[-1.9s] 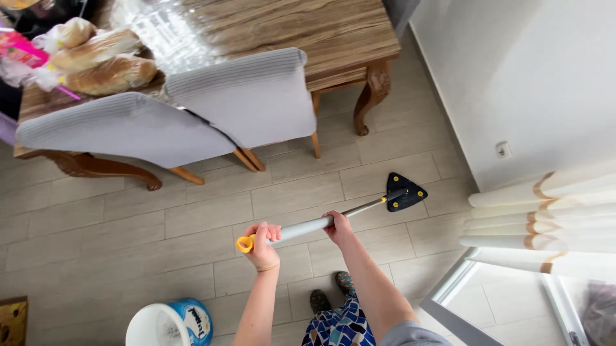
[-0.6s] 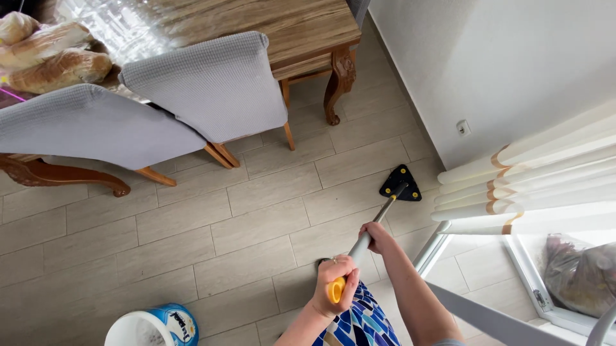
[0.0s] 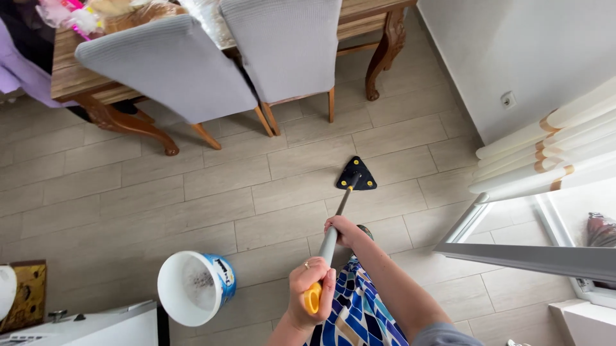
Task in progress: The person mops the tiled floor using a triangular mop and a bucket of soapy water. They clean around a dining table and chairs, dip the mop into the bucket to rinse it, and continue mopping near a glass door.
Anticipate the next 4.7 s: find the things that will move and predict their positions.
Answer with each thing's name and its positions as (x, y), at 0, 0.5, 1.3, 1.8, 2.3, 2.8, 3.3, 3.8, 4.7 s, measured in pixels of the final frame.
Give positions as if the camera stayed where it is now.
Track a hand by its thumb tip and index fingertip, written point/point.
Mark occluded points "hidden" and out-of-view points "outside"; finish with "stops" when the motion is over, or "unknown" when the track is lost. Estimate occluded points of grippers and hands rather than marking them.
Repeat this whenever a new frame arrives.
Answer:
triangular mop with long handle: (341, 210) (271, 236) (315, 206) (394, 173) (458, 159) (459, 167) (411, 195) (316, 224) (159, 221)
left hand: (332, 275)/(327, 288) (236, 317)/(242, 338) (218, 257)/(225, 270) (333, 184)/(338, 199) (428, 169)/(427, 179) (428, 180)/(426, 190) (367, 209)/(367, 221) (252, 278)/(254, 295) (105, 296)/(117, 300)
right hand: (327, 227)/(327, 225) (265, 256)/(263, 254) (289, 228)/(292, 230) (369, 188)/(372, 190) (433, 178)/(434, 180) (434, 192)/(434, 190) (380, 211)/(379, 209) (301, 239)/(301, 237) (181, 250)/(184, 247)

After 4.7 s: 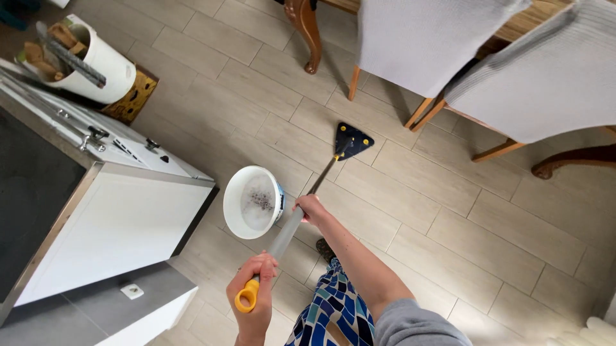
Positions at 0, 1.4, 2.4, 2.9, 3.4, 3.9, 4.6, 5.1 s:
triangular mop with long handle: (316, 185) (304, 218) (216, 264) (157, 299) (178, 288) (178, 272) (222, 234) (231, 226)
left hand: (267, 264)/(274, 275) (162, 236)/(172, 247) unknown
right hand: (296, 205)/(299, 204) (277, 231)/(276, 234) (226, 238)/(225, 238) (141, 320)/(147, 314) (169, 294)/(168, 296) (176, 266)/(176, 267) (203, 261)/(197, 265) (232, 212)/(241, 214)

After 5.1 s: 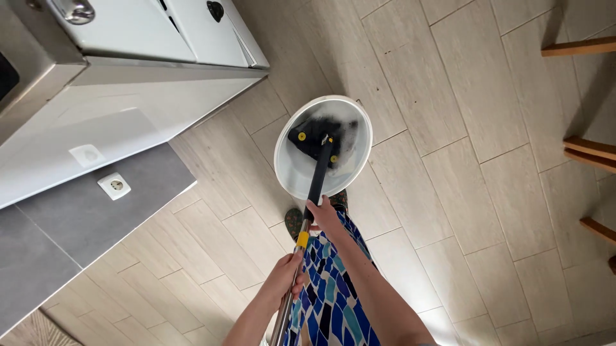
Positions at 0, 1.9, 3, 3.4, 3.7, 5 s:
triangular mop with long handle: (303, 238) (264, 264) (258, 302) (259, 319) (257, 327) (258, 319)
white and blue plastic bucket: (323, 148) (310, 174) (292, 227) stops
left hand: (302, 251)/(302, 267) (258, 277)/(264, 286) (253, 312)/(262, 315) (252, 330)/(262, 334) outside (270, 299)/(267, 305)
right hand: (307, 202)/(314, 200) (316, 226)/(312, 213) (286, 274)/(296, 272) (261, 303)/(260, 305) (255, 320)/(255, 323) (257, 283)/(267, 281)

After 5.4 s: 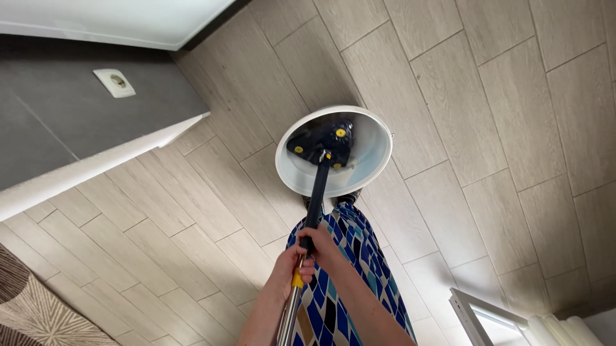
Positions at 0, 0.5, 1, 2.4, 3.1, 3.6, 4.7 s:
triangular mop with long handle: (302, 259) (297, 282) (298, 289) (310, 270) (318, 273) (313, 280) (307, 276)
left hand: (308, 249)/(304, 254) (310, 274)/(302, 276) (312, 282)/(305, 284) (311, 266)/(311, 281) (311, 305)/(312, 328) (315, 243)/(310, 256) (308, 288)/(308, 305)
right hand: (298, 232)/(302, 232) (289, 250)/(295, 253) (290, 254)/(297, 258) (298, 246)/(308, 249) (314, 228)/(321, 230) (312, 237)/(314, 235) (297, 247)/(304, 249)

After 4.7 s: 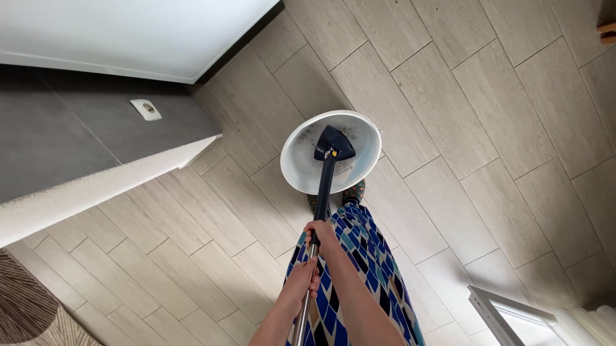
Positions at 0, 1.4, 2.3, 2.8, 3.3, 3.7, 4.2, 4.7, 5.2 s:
triangular mop with long handle: (314, 252) (321, 256) (374, 202) (373, 203) (374, 199) (368, 191) (364, 188) (355, 191) (350, 190)
white and blue plastic bucket: (331, 153) (331, 153) (331, 153) (331, 153) (331, 153) (337, 155) (338, 150) (294, 154) (244, 171)
left hand: (315, 258)/(316, 273) (336, 274)/(328, 265) (368, 265)/(368, 259) (369, 211)/(371, 227) (308, 168)/(301, 167) (293, 160)/(285, 154) (291, 160)/(288, 157) (255, 180)/(255, 178) (220, 210)/(218, 212)
right hand: (304, 230)/(310, 231) (309, 233)/(319, 233) (377, 170)/(376, 169) (370, 190)/(365, 192) (364, 199)/(364, 200) (356, 202)/(357, 197) (354, 200)/(354, 196) (346, 202)/(348, 199) (341, 201)/(343, 199)

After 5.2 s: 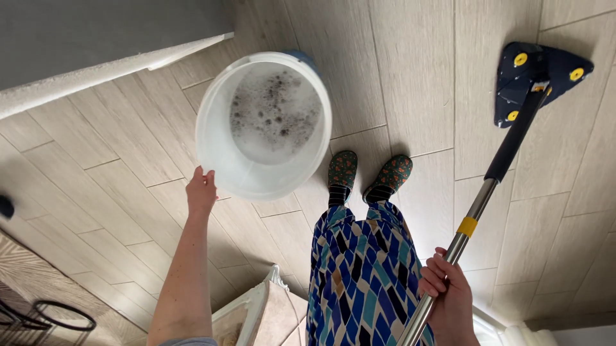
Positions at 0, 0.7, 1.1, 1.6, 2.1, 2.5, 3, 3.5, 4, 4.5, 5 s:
triangular mop with long handle: (458, 245) (457, 233) (460, 236) (499, 268) outside outside hidden hidden hidden hidden hidden
white and blue plastic bucket: (265, 125) (215, 136) (209, 158) stops
left hand: (211, 172)/(206, 171) (218, 208)/(225, 209) (265, 214)/(271, 227) (374, 336)/(375, 317) outside unknown
right hand: (436, 258)/(438, 252) (434, 248)/(435, 240) (429, 278)/(412, 269) (436, 340)/(423, 330) outside outside outside unknown

